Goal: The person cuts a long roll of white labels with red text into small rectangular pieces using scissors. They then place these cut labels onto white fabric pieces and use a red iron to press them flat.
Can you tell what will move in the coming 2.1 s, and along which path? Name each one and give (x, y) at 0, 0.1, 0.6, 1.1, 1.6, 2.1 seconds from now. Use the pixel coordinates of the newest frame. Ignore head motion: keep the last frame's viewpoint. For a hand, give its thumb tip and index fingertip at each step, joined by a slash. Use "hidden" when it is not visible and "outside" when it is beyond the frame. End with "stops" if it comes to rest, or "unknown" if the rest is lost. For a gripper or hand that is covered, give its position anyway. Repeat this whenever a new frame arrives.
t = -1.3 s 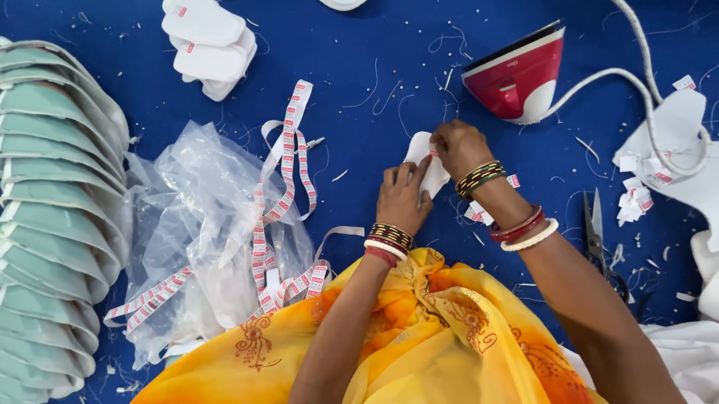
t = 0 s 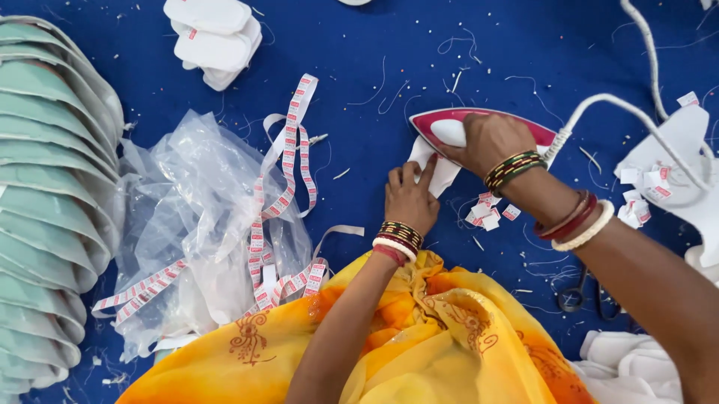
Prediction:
red and white iron: (483, 135) (481, 129) (475, 142) (470, 147) (564, 63) (576, 122)
white fabric piece: (436, 166) (436, 164) (439, 179) (436, 185) (258, 49) (214, 30)
small white label with red text: hidden hidden hidden hidden (249, 23) (196, 29)
left hand: (427, 199)/(434, 157) (428, 198)/(434, 158) (434, 193)/(422, 184) (432, 195)/(419, 179) (270, 69)/(235, 61) (244, 91)/(236, 45)
right hand: (435, 149)/(469, 138) (437, 144)/(469, 130) (435, 158)/(468, 144) (429, 168)/(459, 149) (544, 88)/(566, 74) (560, 147)/(579, 128)

